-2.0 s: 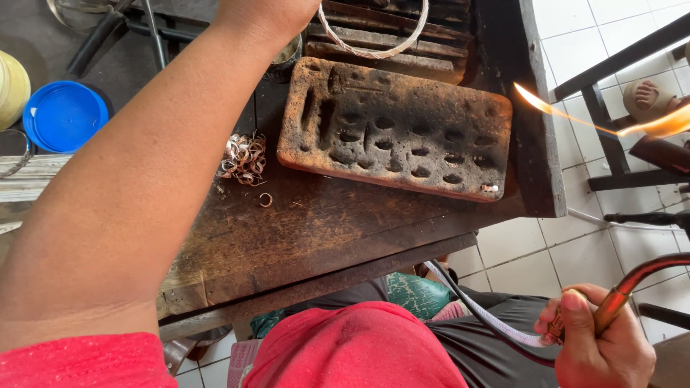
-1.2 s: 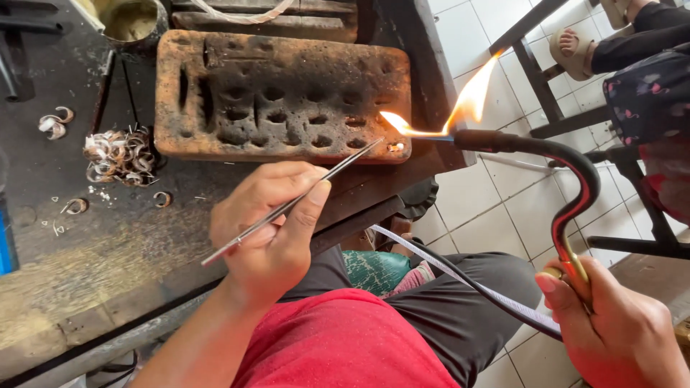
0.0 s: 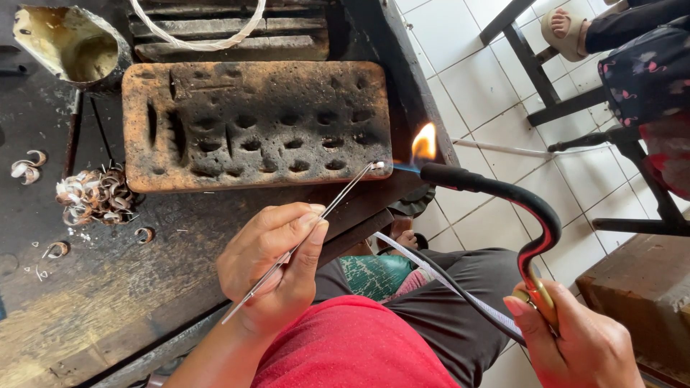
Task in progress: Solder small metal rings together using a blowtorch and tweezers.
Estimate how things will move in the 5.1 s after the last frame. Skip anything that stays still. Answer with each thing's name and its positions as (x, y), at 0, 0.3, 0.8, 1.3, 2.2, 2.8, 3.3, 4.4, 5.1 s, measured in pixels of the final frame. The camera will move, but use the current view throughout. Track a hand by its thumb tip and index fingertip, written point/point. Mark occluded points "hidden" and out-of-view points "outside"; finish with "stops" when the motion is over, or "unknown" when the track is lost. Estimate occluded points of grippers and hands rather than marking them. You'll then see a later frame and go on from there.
gas blowtorch with curved neck: (532, 250) (532, 250) (531, 251) (526, 250) (536, 253) (520, 250) (533, 250) (546, 258) (528, 256)
right hand: (517, 308)/(526, 289) (516, 308)/(522, 296) (514, 308)/(520, 297) (508, 307)/(516, 294) (514, 306)/(520, 295) (506, 307)/(513, 292) (514, 305)/(518, 297) (521, 308)/(524, 310) (510, 309)/(517, 302)

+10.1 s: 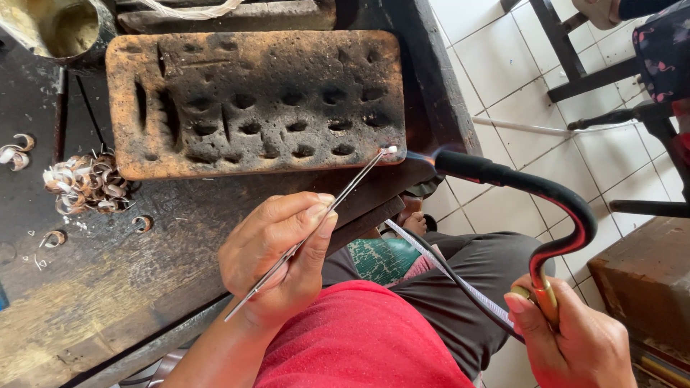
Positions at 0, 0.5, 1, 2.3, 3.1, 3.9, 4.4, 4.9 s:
gas blowtorch with curved neck: (544, 251) (546, 251) (538, 250) (538, 252) (537, 254) (569, 258) (586, 261) (585, 260)
right hand: (518, 301)/(523, 294) (518, 300)/(523, 295) (513, 300)/(518, 291) (513, 300)/(516, 292) (510, 300)/(515, 292) (525, 297)/(531, 312) (532, 293)/(530, 318) (531, 292)/(530, 317)

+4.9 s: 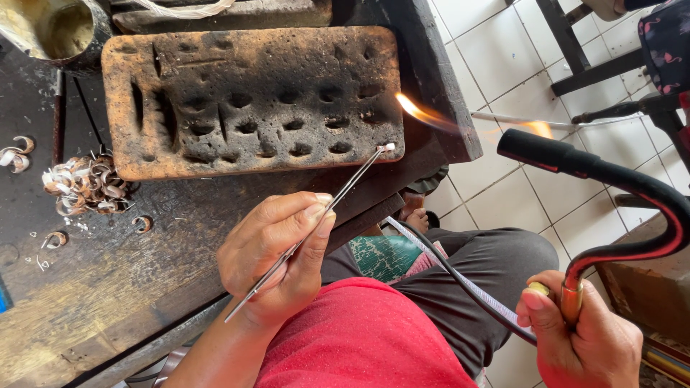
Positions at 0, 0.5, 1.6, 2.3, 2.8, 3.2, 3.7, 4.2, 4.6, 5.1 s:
gas blowtorch with curved neck: (588, 257) (586, 256) (585, 255) (582, 253) (583, 254) (581, 251) (579, 247) (574, 244) (565, 215) (519, 135)
long steel tweezers: (303, 236) (303, 236) (303, 236) (304, 235) (302, 236) (300, 233) (301, 235) (294, 228) (266, 207) (140, 232)
small silver ring: (387, 148) (387, 148) (387, 148) (387, 148) (387, 148) (387, 148) (387, 148) (386, 149) (377, 147) (286, 166)
left hand: (328, 218)/(323, 218) (328, 218)/(323, 218) (327, 217)/(321, 218) (329, 217)/(323, 217) (327, 218)/(324, 218) (325, 214)/(318, 217) (324, 218)/(321, 218) (317, 211)/(310, 214) (283, 197)/(276, 199) (151, 231)/(141, 231)
right hand: (533, 289)/(532, 315) (532, 289)/(534, 316) (533, 291)/(534, 317) (531, 289)/(531, 315) (532, 291)/(533, 317) (533, 290)/(532, 309) (532, 288)/(532, 308) (528, 287)/(527, 298) (525, 271)/(523, 280) (483, 196)/(475, 196)

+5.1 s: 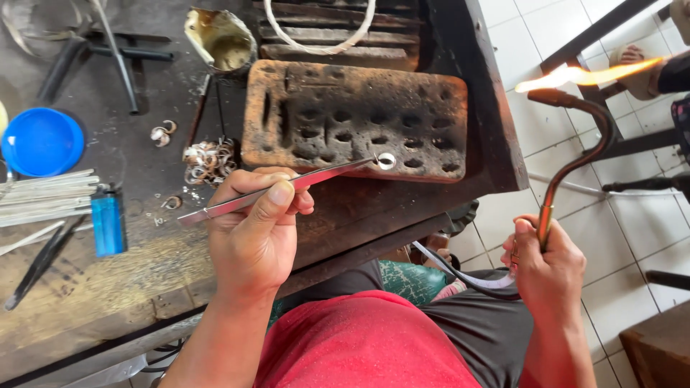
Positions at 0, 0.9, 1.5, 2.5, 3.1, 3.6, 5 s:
gas blowtorch with curved neck: (561, 175) (465, 217) hidden hidden hidden hidden hidden
long steel tweezers: (278, 190) (232, 203) (156, 276) (206, 282) (163, 248) (157, 235) (156, 234)
small silver ring: (386, 161) (346, 157) (260, 184) (236, 187) (236, 187) (254, 203) (256, 214)
left hand: (285, 191)/(279, 189) (249, 205)/(240, 202) (187, 249)/(168, 259) (230, 259)/(216, 258) (194, 225)/(181, 229) (177, 231)/(171, 228) (176, 219)/(175, 235)
right hand: (524, 223)/(515, 224) (459, 226)/(451, 226) (430, 235)/(425, 236) (422, 250)/(430, 256) (423, 254)/(433, 270) (420, 256)/(422, 267) (418, 252)/(421, 252)

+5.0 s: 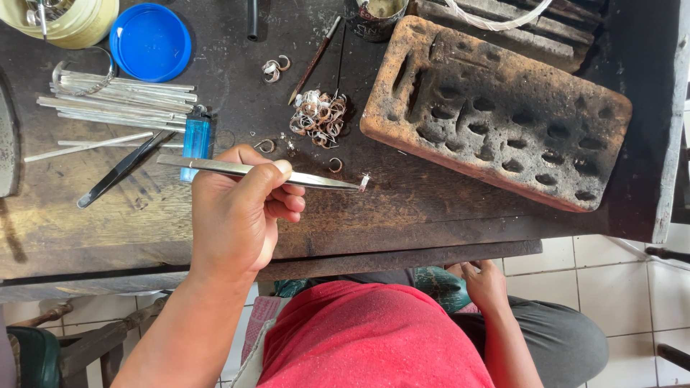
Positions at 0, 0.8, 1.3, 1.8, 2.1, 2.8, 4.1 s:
long steel tweezers: (259, 174) (244, 192) (246, 204) (214, 199) (216, 117) (238, 106) (230, 101)
small silver ring: (364, 182) (329, 123) hidden hidden hidden hidden hidden
left hand: (282, 164)/(276, 180) (275, 162)/(270, 170) (281, 169)/(270, 179) (254, 174)/(229, 170) (207, 109)/(225, 92) (225, 113)/(231, 115) (302, 216)/(308, 214)
right hand: (464, 261)/(464, 262) (466, 263)/(466, 263) (467, 267)/(462, 270) (463, 263)/(466, 268) (463, 265)/(463, 265) (462, 266)/(463, 268) (358, 253)/(357, 249)

